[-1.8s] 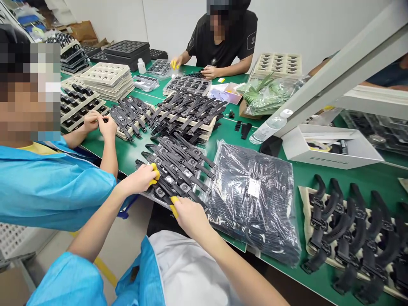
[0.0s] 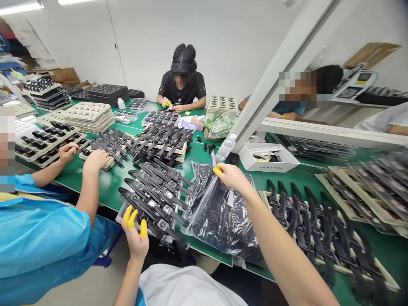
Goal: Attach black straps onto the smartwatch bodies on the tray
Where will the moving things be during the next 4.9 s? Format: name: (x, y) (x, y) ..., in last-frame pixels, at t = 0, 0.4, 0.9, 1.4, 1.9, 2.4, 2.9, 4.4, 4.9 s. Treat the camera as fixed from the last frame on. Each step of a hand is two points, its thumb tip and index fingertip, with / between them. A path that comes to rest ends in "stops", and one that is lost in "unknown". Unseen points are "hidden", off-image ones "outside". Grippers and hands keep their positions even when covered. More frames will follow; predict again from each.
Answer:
clear plastic bag of black straps: (224, 208) (224, 213) (234, 216) (230, 214) (234, 216) (232, 215) (229, 214) (234, 211) (228, 212)
left hand: (142, 223)/(139, 213) (214, 207)/(209, 208) (221, 199)/(219, 205) (219, 204)/(217, 209) (202, 183)/(206, 187) (206, 187)/(204, 188) (203, 175)/(203, 179) (226, 229)/(221, 210) (224, 249)/(222, 226)
right hand: (217, 172)/(216, 175) (220, 172)/(223, 177) (203, 180)/(207, 177) (207, 183)/(208, 183) (207, 186)/(209, 189) (199, 185)/(206, 185) (202, 187)/(208, 186) (226, 187)/(226, 187) (218, 211)/(212, 180)

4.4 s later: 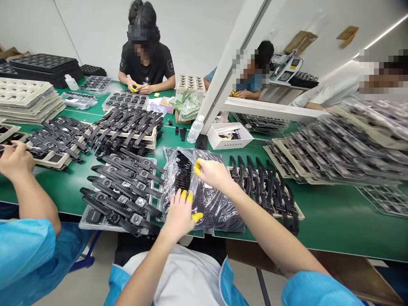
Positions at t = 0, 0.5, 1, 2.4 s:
left hand: (197, 209)/(192, 192) (196, 226)/(193, 207) (194, 217)/(197, 205) (88, 223)/(88, 218)
right hand: (194, 170)/(194, 170) (190, 193)/(183, 165) (186, 188)/(181, 169) (194, 171)/(192, 169)

